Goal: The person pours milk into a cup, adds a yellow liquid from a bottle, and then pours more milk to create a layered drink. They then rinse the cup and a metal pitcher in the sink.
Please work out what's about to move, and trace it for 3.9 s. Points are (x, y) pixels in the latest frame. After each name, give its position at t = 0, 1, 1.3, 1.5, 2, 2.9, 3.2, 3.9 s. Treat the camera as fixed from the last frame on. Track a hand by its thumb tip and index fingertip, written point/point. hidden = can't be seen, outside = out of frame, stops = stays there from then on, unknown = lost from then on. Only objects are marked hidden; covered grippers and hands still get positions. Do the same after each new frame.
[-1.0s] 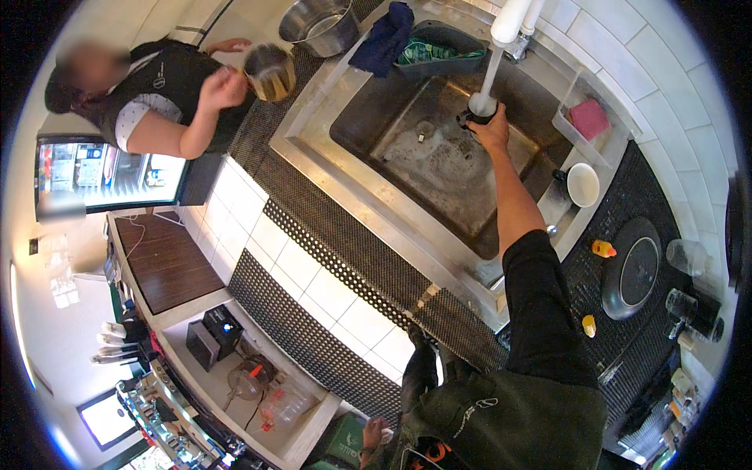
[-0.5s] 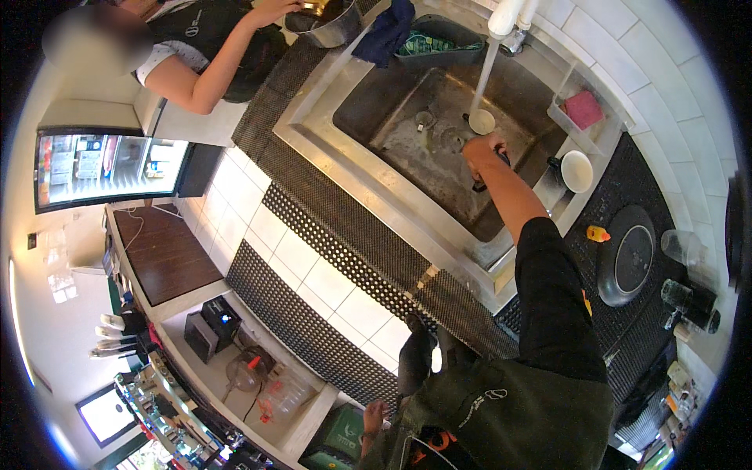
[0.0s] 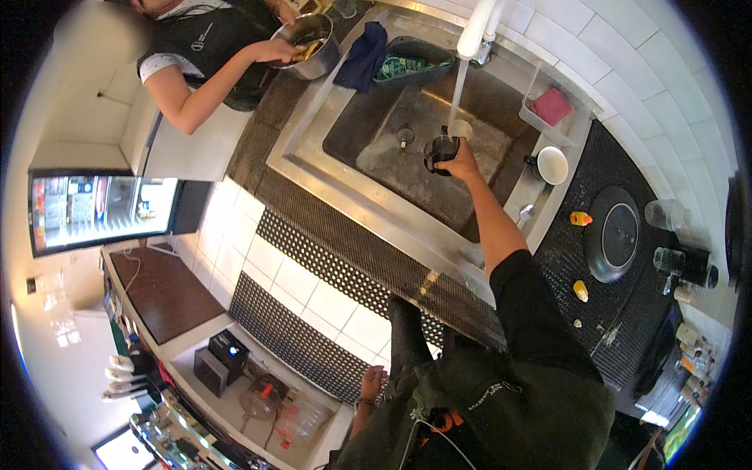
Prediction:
dark metal pitcher: (442, 153) (457, 126) (454, 125) (462, 125) (456, 120) (484, 173) (451, 138) (554, 270)
left hand: (382, 368)/(384, 367) (313, 320)/(315, 323) (317, 231)/(320, 237) (435, 77)/(432, 82) (491, 67)/(477, 69) (390, 163)/(383, 162) (376, 225)/(371, 222) (423, 302)/(418, 287)
right hand: (435, 163)/(462, 136) (443, 132)/(474, 121) (444, 132)/(475, 122) (445, 129)/(475, 120) (438, 125)/(473, 115) (480, 181)/(485, 164) (445, 158)/(461, 123) (535, 275)/(573, 263)

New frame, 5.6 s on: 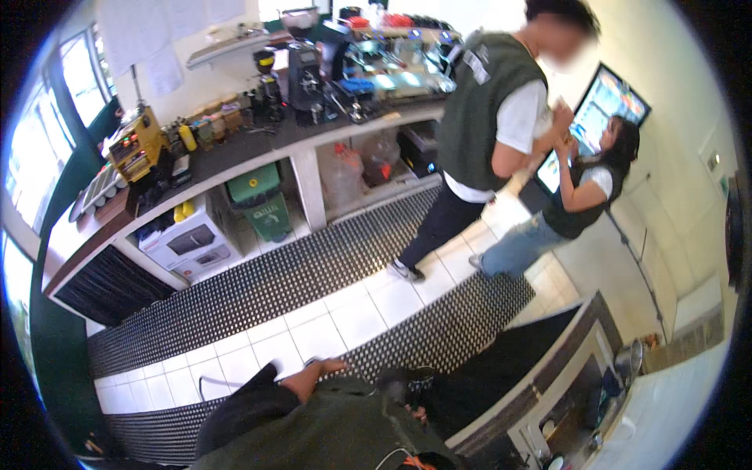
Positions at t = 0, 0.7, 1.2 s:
left hand: (357, 364)/(353, 364) (304, 394)/(303, 396) (348, 360)/(342, 363)
right hand: (424, 401)/(423, 401) (399, 383)/(402, 383) (417, 355)/(420, 355)

